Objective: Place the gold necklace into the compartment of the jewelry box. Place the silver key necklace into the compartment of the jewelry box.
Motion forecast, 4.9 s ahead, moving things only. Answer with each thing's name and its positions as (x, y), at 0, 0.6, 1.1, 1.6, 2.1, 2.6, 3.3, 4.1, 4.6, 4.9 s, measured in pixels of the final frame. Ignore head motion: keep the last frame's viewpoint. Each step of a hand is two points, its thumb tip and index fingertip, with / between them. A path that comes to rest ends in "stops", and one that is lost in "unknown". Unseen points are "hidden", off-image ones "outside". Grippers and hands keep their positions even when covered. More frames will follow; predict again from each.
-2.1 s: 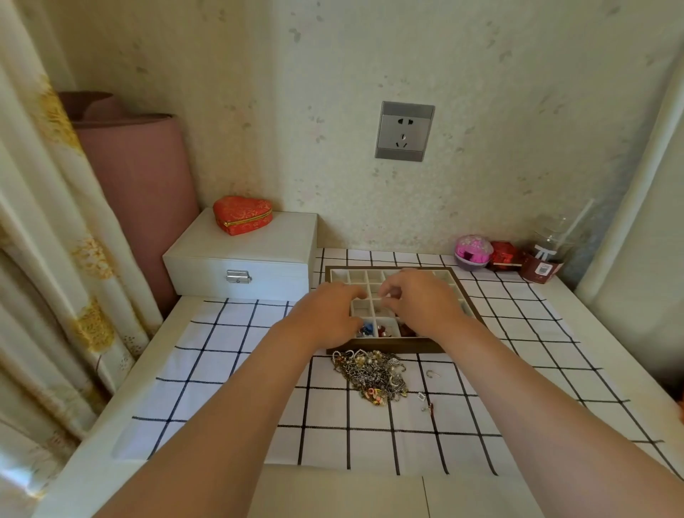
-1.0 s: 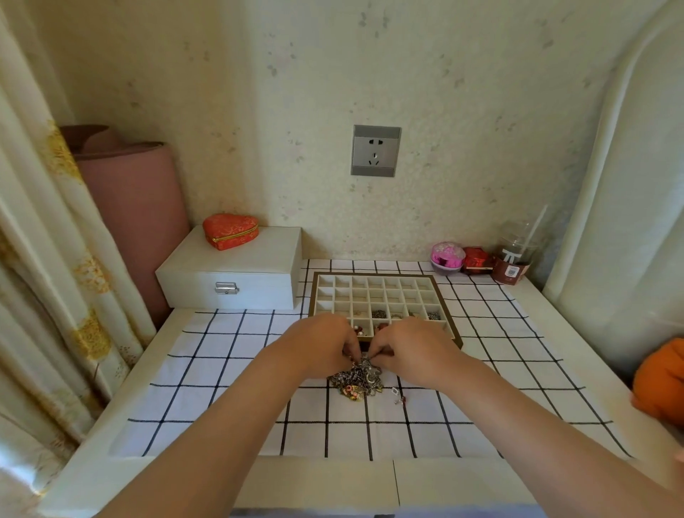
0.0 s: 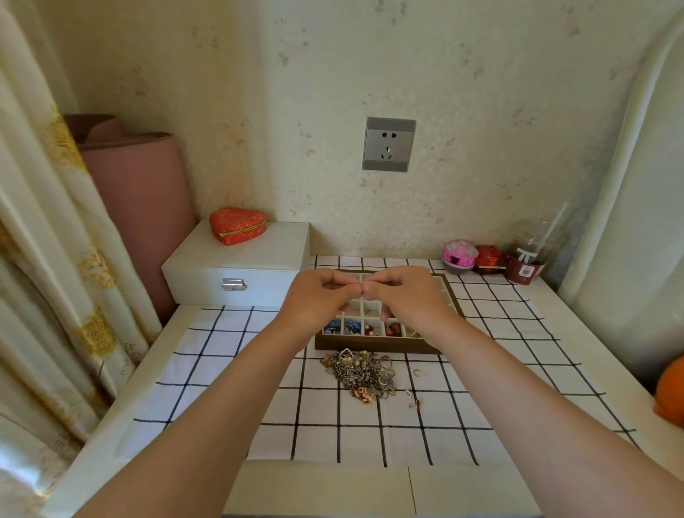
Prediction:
small metal earring: (361, 285) (349, 305) hidden hidden hidden hidden hidden (351, 310) stops
linked hearts ornament: (346, 356) (346, 356) (346, 356) (347, 354) (354, 361) (341, 321) (341, 272) (342, 296) (332, 303) (333, 312)
left hand: (362, 285)/(361, 283) (338, 323)/(336, 302) (338, 317)/(341, 303) (339, 351)/(351, 352) (348, 359)/(354, 353) (335, 302)/(337, 310) (335, 271)/(334, 266) (335, 294)/(335, 294) (317, 296)/(325, 294) (326, 312)/(334, 297)
right hand: (364, 284)/(362, 284) (350, 305)/(346, 311) (357, 295)/(350, 295) (349, 345)/(345, 346) (362, 357)/(355, 355) (341, 328)/(343, 335) (349, 275)/(346, 265) (349, 294)/(346, 291) (333, 295)/(325, 293) (346, 287)/(333, 290)

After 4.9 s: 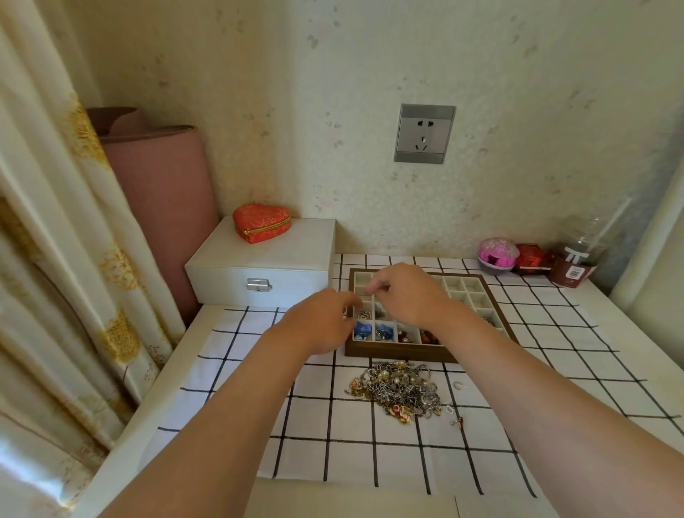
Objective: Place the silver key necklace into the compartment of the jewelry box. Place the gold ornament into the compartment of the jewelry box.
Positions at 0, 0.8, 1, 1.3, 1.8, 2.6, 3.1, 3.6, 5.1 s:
tiny silver earring: hidden hidden hidden (420, 368) (427, 369) (458, 274) (479, 298) hidden hidden
tiny dark metal stud: hidden hidden hidden hidden hidden (424, 369) (424, 369) (424, 369) (426, 341)
left hand: (356, 316)/(363, 300) (368, 316)/(368, 309) (392, 345)/(401, 346) (412, 374)/(426, 366) (411, 360)/(419, 350) (460, 273)/(461, 271) (486, 328)/(467, 292) (477, 329)/(458, 294) (422, 353)/(424, 336)
right hand: (377, 289)/(362, 292) (396, 309)/(379, 310) (420, 345)/(409, 350) (425, 372)/(408, 359) (430, 370)/(429, 367) (460, 273)/(453, 277) (481, 296)/(478, 296) (482, 298)/(471, 298) (435, 341)/(432, 344)

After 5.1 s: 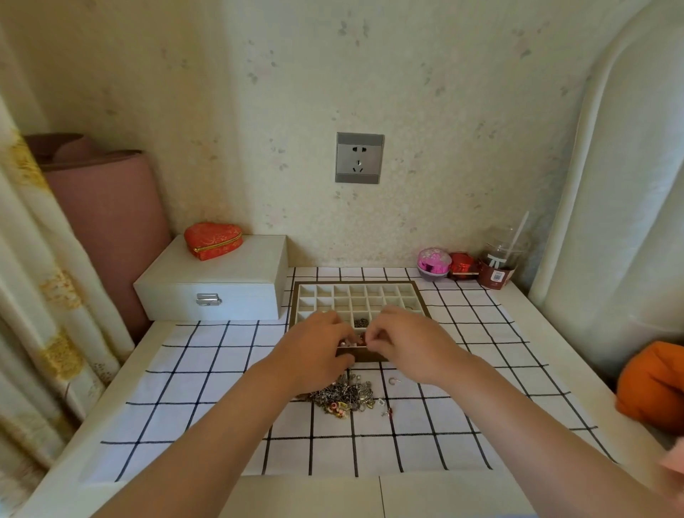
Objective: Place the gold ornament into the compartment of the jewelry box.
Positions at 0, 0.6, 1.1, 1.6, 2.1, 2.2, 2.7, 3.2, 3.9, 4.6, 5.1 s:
tiny dark metal stud: (363, 343) (388, 334) (389, 315) hidden hidden hidden hidden hidden hidden hidden hidden
gold crescent ornament: (392, 380) (392, 380) (392, 380) (392, 380) (398, 380) (399, 380) (405, 380) (399, 325) (400, 299) hidden hidden
left hand: (356, 353)/(360, 338) (355, 358)/(351, 358) (381, 324)/(369, 290) (378, 325)/(358, 293) (380, 374)/(382, 365) (377, 378)/(381, 370) (394, 379)/(404, 378) (404, 333)/(399, 320) (385, 324)/(382, 308) (383, 339)/(379, 313) (368, 393)/(371, 381)
right hand: (367, 342)/(366, 344) (388, 331)/(387, 335) (389, 311)/(388, 315) (391, 310)/(385, 309) (390, 376)/(370, 374) (390, 376)/(369, 380) (411, 383)/(408, 388) (399, 321)/(394, 323) (400, 296)/(397, 300) (388, 313)/(380, 316) (382, 427)/(377, 411)

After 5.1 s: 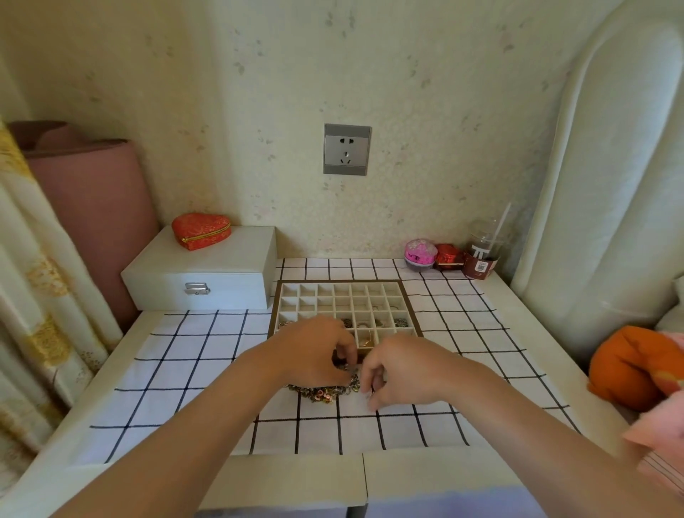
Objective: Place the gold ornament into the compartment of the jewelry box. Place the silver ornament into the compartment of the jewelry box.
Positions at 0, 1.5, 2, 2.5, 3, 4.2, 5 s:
red and gold earring: (370, 396) (355, 281) (356, 301) stops
left hand: (353, 377)/(356, 365) (352, 283)/(356, 279) (349, 316)/(347, 298) (348, 319)/(345, 300) (346, 321)/(345, 296) (368, 381)/(373, 375) (328, 391)/(342, 378)
right hand: (365, 408)/(361, 394) (356, 276)/(356, 275) (354, 297)/(354, 299) (359, 299)/(358, 302) (363, 296)/(357, 297) (379, 372)/(372, 371) (346, 391)/(343, 389)

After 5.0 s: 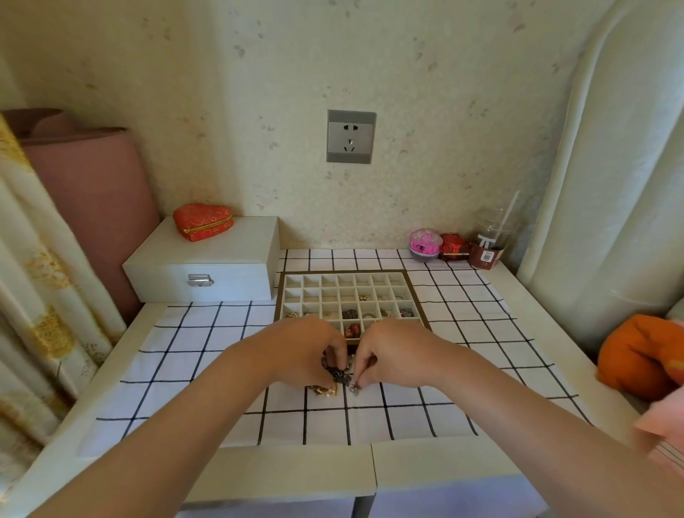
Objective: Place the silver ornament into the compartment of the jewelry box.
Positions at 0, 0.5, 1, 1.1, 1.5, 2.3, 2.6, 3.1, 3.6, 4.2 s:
small silver ornament: (352, 379) (364, 314) (356, 260) (354, 263) (357, 274) (366, 292) (365, 294) hidden hidden hidden
left hand: (335, 382)/(349, 369) (367, 314)/(365, 306) (352, 265)/(355, 262) (350, 264)/(352, 258) (350, 273)/(352, 266) (357, 308)/(354, 284) (358, 309)/(355, 286) (361, 316)/(359, 289) (355, 347)/(361, 337) (366, 361)/(369, 355)
right hand: (353, 382)/(350, 380) (365, 315)/(365, 316) (359, 264)/(357, 265) (358, 268)/(356, 268) (364, 274)/(360, 279) (377, 287)/(373, 291) (366, 290)/(367, 293) (375, 287)/(364, 291) (365, 342)/(358, 344) (368, 361)/(368, 369)

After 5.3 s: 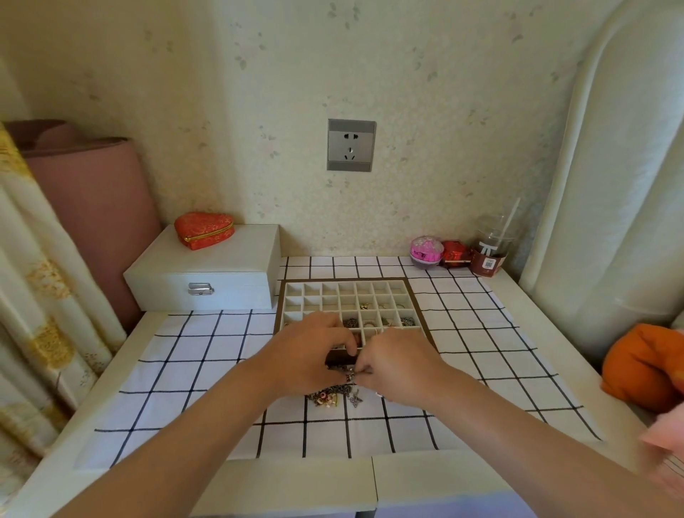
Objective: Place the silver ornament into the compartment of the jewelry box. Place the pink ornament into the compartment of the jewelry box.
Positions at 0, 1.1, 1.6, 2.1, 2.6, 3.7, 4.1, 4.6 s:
small pink ornament: (354, 372) (365, 271) (363, 248) (339, 264) (321, 286) hidden hidden hidden
left hand: (349, 375)/(359, 353) (361, 264)/(364, 270) (365, 242)/(362, 251) (342, 264)/(335, 254) (323, 286)/(322, 280) (337, 345)/(340, 344) (352, 397)/(357, 394) (349, 386)/(354, 383)
right hand: (348, 370)/(350, 371) (366, 275)/(363, 274) (365, 252)/(355, 243) (342, 268)/(334, 257) (320, 291)/(322, 293) (346, 348)/(344, 350) (354, 395)/(348, 393) (362, 385)/(362, 392)

